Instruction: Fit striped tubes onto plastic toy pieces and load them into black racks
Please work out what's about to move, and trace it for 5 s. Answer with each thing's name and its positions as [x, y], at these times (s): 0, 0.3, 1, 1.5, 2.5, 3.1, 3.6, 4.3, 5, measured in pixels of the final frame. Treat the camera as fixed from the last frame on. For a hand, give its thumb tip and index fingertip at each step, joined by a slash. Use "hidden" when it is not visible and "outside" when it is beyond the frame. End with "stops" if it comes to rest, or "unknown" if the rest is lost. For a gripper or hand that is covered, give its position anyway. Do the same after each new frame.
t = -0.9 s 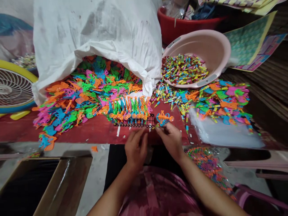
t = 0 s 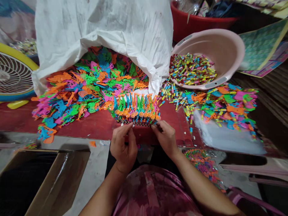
black rack loaded with colorful toys: [135, 111] [141, 111] [137, 108] [136, 105] [139, 103] [137, 103] [138, 101] [135, 109] [137, 106]
orange and blue plastic toy: [156, 110] [157, 113] [155, 115] [153, 107] [154, 105] [153, 106] [153, 104] [150, 105] [150, 105]
left hand: [131, 131]/[133, 125] [137, 115]/[143, 108] [142, 109]/[152, 106] [162, 124]/[167, 115] [164, 123]/[167, 118] [160, 121]/[161, 118] [162, 116]/[161, 115] [143, 125]/[130, 122] unknown
right hand: [154, 125]/[154, 129] [155, 125]/[157, 131] [154, 126]/[153, 129] [153, 125]/[152, 126] [152, 125]/[151, 124] [150, 123]/[150, 123] [150, 122]/[149, 119] [195, 104]/[191, 101] [210, 99]/[210, 98]

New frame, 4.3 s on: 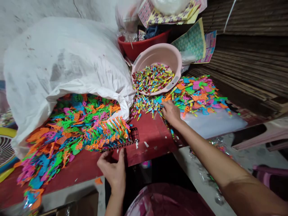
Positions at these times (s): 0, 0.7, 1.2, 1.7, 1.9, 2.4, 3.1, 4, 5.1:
black rack loaded with colorful toys: [110, 136] [107, 134] [103, 133] [103, 133] [103, 133] [103, 133] [95, 140] [89, 150] [90, 151]
blue and green plastic toy: hidden [176, 94] [151, 117] [138, 129] [141, 131] [141, 130] [131, 137] [122, 163] [111, 157]
right hand: [163, 107]/[160, 105] [174, 98]/[175, 96] [155, 124]/[157, 121] [147, 137]/[145, 134] [142, 138]/[141, 137] [146, 135]/[150, 138] [131, 139]/[128, 138] [119, 164]/[116, 161] [110, 164]/[117, 165]

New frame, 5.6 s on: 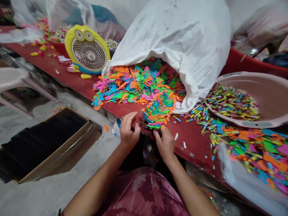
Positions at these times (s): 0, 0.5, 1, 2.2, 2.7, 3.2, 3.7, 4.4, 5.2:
black rack loaded with colorful toys: [158, 112] [168, 105] [170, 104] [169, 105] [159, 105] [162, 108] [157, 109] [180, 116] [186, 119]
blue and green plastic toy: [156, 127] [166, 119] [187, 116] [187, 115] [154, 117] [161, 121] [158, 121] [199, 135] [199, 135]
orange and blue plastic toy: hidden hidden hidden hidden hidden hidden hidden [269, 162] [177, 145]
left hand: [137, 122]/[138, 113] [161, 123]/[162, 122] [160, 123]/[161, 119] [159, 119]/[159, 116] [142, 123]/[139, 116] [148, 126]/[145, 122] [146, 124]/[141, 123] [172, 138]/[165, 137] [175, 150]/[174, 149]
right hand: [157, 129]/[155, 131] [156, 127]/[155, 132] [155, 129]/[154, 128] [153, 126]/[152, 126] [161, 130]/[159, 129] [160, 128]/[159, 129] [216, 143]/[212, 138] [256, 163]/[257, 165] [181, 154]/[182, 147]

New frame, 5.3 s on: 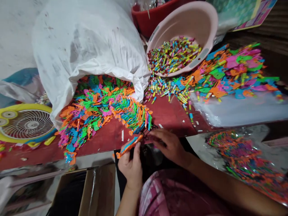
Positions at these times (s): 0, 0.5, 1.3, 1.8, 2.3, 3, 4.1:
black rack loaded with colorful toys: [133, 114] [133, 114] [134, 115] [132, 119] [126, 119] [119, 119] [119, 119]
orange and blue plastic toy: [130, 146] [135, 141] [142, 132] [138, 135] [130, 135] [119, 137] [119, 137]
pink and orange plastic toy: hidden hidden hidden hidden [221, 89] [148, 141] [134, 133]
left hand: [138, 145]/[137, 142] [140, 141]/[138, 138] [145, 137]/[141, 139] [147, 135]/[138, 135] unknown
right hand: [155, 140]/[149, 134] [166, 128]/[162, 125] [164, 128]/[159, 127] [188, 117]/[183, 116] [219, 92]/[223, 96] [152, 151]/[151, 149] [139, 133]/[137, 132]

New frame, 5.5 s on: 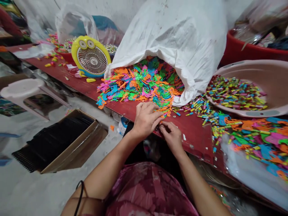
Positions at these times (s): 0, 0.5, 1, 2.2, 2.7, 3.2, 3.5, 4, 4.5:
pink and orange plastic toy: [162, 115] [163, 115] hidden [155, 112] [152, 115] stops
left hand: [163, 118]/[163, 115] [165, 120]/[167, 117] [165, 118]/[166, 116] [162, 119]/[161, 117] [157, 126]/[156, 109] [156, 122]/[159, 108] [142, 118]/[141, 108] [144, 117]/[144, 117] [146, 118]/[144, 118]
right hand: [161, 126]/[159, 124] [160, 125]/[159, 125] [159, 123]/[158, 126] [159, 124]/[157, 124] [193, 132]/[190, 130] [230, 139]/[233, 142] [227, 138]/[229, 143] [224, 146]/[226, 149] [219, 142]/[221, 146]

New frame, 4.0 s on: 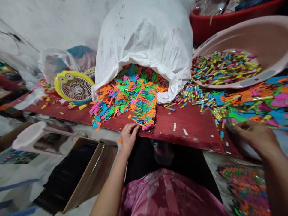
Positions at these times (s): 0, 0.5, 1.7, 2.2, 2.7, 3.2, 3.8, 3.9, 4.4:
black rack loaded with colorful toys: [145, 109] [145, 109] [166, 109] stops
pink and orange plastic toy: [142, 125] [143, 125] [186, 118] stops
green plastic toy with orange tip: [237, 116] [234, 116] [207, 130] [162, 134] [163, 133] [169, 132] [171, 130] [173, 132] [175, 129]
left hand: [138, 127]/[138, 126] [140, 127]/[139, 127] [172, 140]/[171, 136] [167, 137]/[166, 134] [168, 135]/[163, 133] [172, 136]/[167, 133] [173, 135]/[168, 132] [174, 135]/[168, 135] [178, 134]/[172, 135]
right hand: [232, 127]/[235, 129] [225, 124]/[229, 127] [195, 142]/[196, 140] [186, 139]/[184, 132] [198, 137]/[196, 133] [195, 133]/[191, 124] [191, 130]/[185, 126] [191, 130]/[186, 125] [190, 131]/[184, 128]

